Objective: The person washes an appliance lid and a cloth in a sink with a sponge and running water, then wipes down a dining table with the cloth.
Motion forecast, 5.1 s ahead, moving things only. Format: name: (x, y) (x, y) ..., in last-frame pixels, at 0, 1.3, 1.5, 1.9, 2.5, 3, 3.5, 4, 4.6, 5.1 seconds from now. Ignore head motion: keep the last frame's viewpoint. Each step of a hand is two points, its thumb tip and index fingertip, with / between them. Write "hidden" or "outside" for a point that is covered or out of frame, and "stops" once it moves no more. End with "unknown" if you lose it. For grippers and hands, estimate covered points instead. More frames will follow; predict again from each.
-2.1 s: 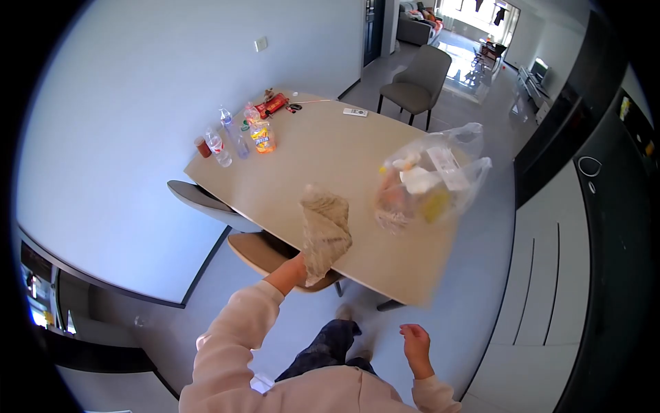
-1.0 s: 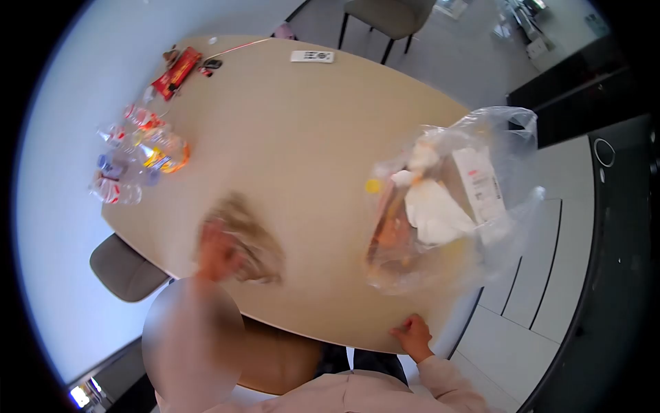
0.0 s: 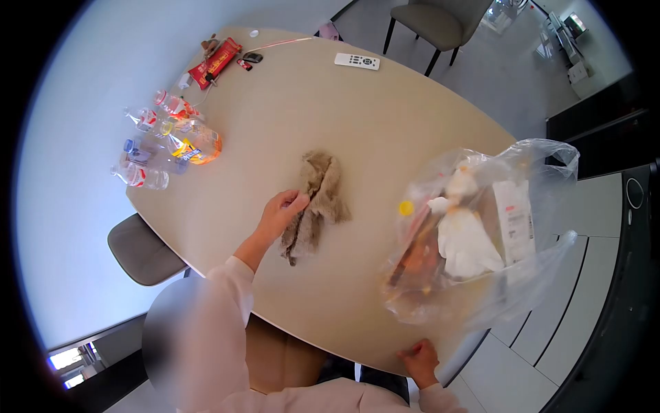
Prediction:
beige cleaning cloth: (316, 203) (186, 203) (276, 238) (281, 152) (286, 218) (196, 240) (310, 319) (391, 335) (351, 319) (362, 313)
left hand: (307, 198)/(306, 195) (193, 208)/(185, 201) (276, 254)/(278, 237) (282, 156)/(278, 136) (296, 239)/(297, 220) (206, 249)/(200, 236) (286, 318)/(293, 300) (384, 353)/(393, 343) (334, 330)/(339, 318) (360, 331)/(361, 318)
right hand: (400, 353)/(415, 350) (356, 325)/(371, 316) (355, 323)/(371, 314) (356, 323)/(373, 316) (357, 323)/(372, 316) (358, 324)/(372, 317) (398, 349)/(407, 343) (442, 347)/(450, 341) (540, 306)/(559, 290) (567, 221)/(576, 211)

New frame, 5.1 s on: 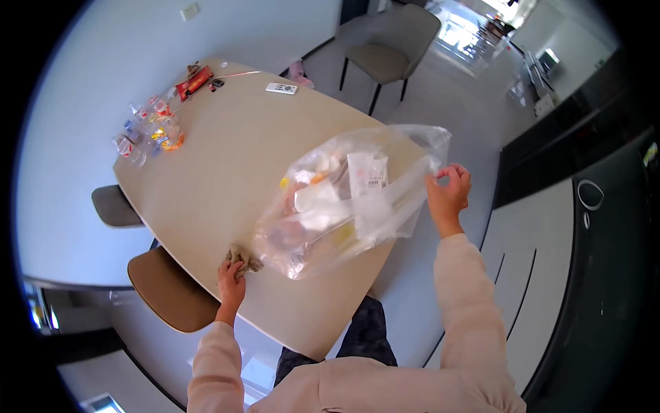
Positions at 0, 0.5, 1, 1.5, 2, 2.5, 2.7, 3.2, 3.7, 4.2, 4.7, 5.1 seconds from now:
beige cleaning cloth: (242, 260) (251, 285) (249, 285) (246, 288) (321, 244) (266, 276) (260, 280) (358, 179) (238, 253) (335, 148) (321, 147) (361, 153)
clear plastic bag of trash: (345, 201) (341, 199) (343, 197) (382, 159) (502, 158) (485, 216) (480, 230) (466, 242) (470, 235) (474, 201) (454, 160) (448, 139)
left hand: (240, 278)/(241, 264) (265, 300)/(262, 286) (265, 300)/(261, 287) (262, 303)/(248, 291) (337, 257)/(331, 247) (287, 279)/(275, 270) (282, 293)/(268, 279) (371, 194)/(368, 184) (249, 252)/(242, 253) (325, 157)/(323, 153) (314, 157)/(312, 151) (360, 162)/(358, 156)
right hand: (427, 180)/(441, 173) (419, 154)/(424, 137) (423, 139)/(418, 141) (499, 28)/(521, 42) (581, 117)/(577, 117) (523, 197)/(523, 201) (522, 214)/(521, 216) (511, 236)/(512, 237) (507, 225)/(507, 228) (518, 193)/(517, 196) (498, 148)/(497, 150) (475, 126)/(475, 128)

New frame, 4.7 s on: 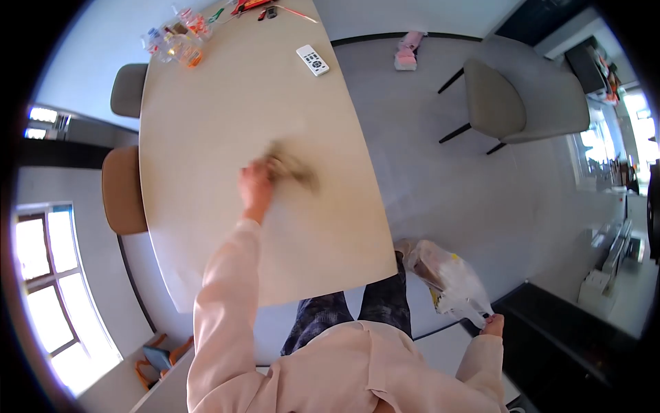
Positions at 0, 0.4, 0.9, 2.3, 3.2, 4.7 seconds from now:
beige cleaning cloth: (286, 168) (320, 207) (385, 206) (229, 110) (275, 27) (263, 24)
clear plastic bag of trash: (447, 279) (469, 251) (479, 220) (427, 89) (408, 67) (394, 60)
black car key fob: (271, 12) (271, 12) (271, 12) (271, 12) (265, 6) (248, 1)
left hand: (266, 175)/(271, 166) (309, 217)/(313, 209) (371, 204)/(377, 194) (248, 110)/(241, 108) (275, 18)/(271, 14) (298, 8)/(302, 6)
right hand: (496, 315)/(493, 316) (506, 269)/(504, 270) (514, 223)/(513, 228) (462, 75)/(461, 76) (447, 58)/(448, 59) (432, 50)/(432, 51)

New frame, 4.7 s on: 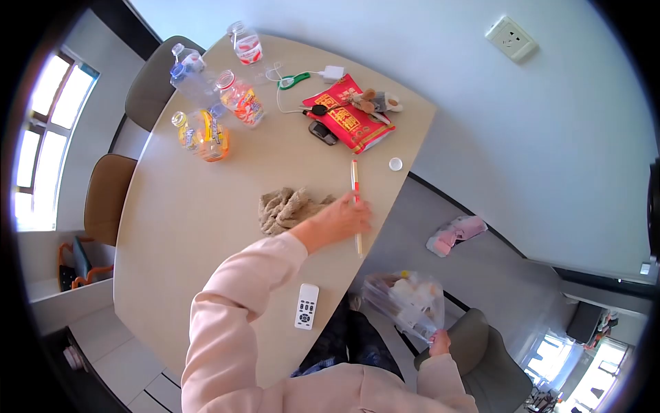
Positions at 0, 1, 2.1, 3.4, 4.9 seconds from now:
beige cleaning cloth: (289, 211) (289, 211) (396, 129) (193, 290) (227, 397)
clear plastic bag of trash: (405, 301) (401, 315) (431, 279) (507, 218) (215, 266)
chopsticks in red wrapper: (356, 204) (331, 128) (318, 138) (318, 138) hidden
red snack packet: (349, 114) (304, 87) (313, 92) stops
black car key fob: (323, 133) (298, 119) (300, 123) (300, 123) hidden
white bottle cap: (395, 164) (347, 101) (347, 99) (347, 99) hidden
small plush toy keychain: (377, 103) (364, 71) stops
left hand: (360, 227)/(367, 228) (328, 135)/(321, 118) (403, 138)/(415, 133) (201, 315)/(197, 303) (243, 391)/(230, 383)
right hand: (439, 329)/(437, 331) (437, 344)/(435, 345) (464, 302)/(462, 303) unknown

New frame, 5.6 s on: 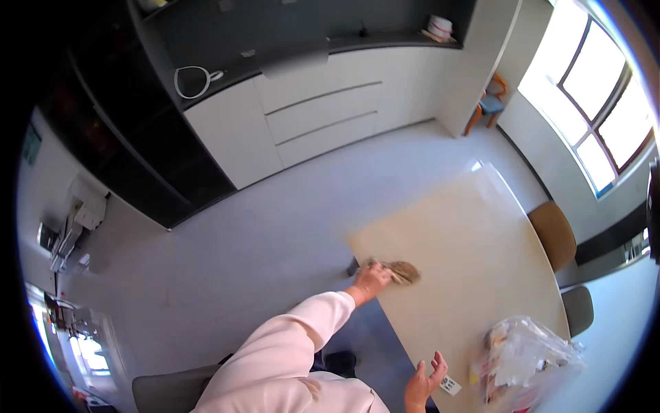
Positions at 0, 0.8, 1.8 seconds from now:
beige cleaning cloth: (397, 272) (167, 212) (93, 247)
left hand: (380, 280)/(388, 278) (172, 213)/(174, 203) (88, 252)/(90, 250)
right hand: (423, 365)/(438, 354) (150, 205)/(149, 201) (92, 241)/(94, 242)

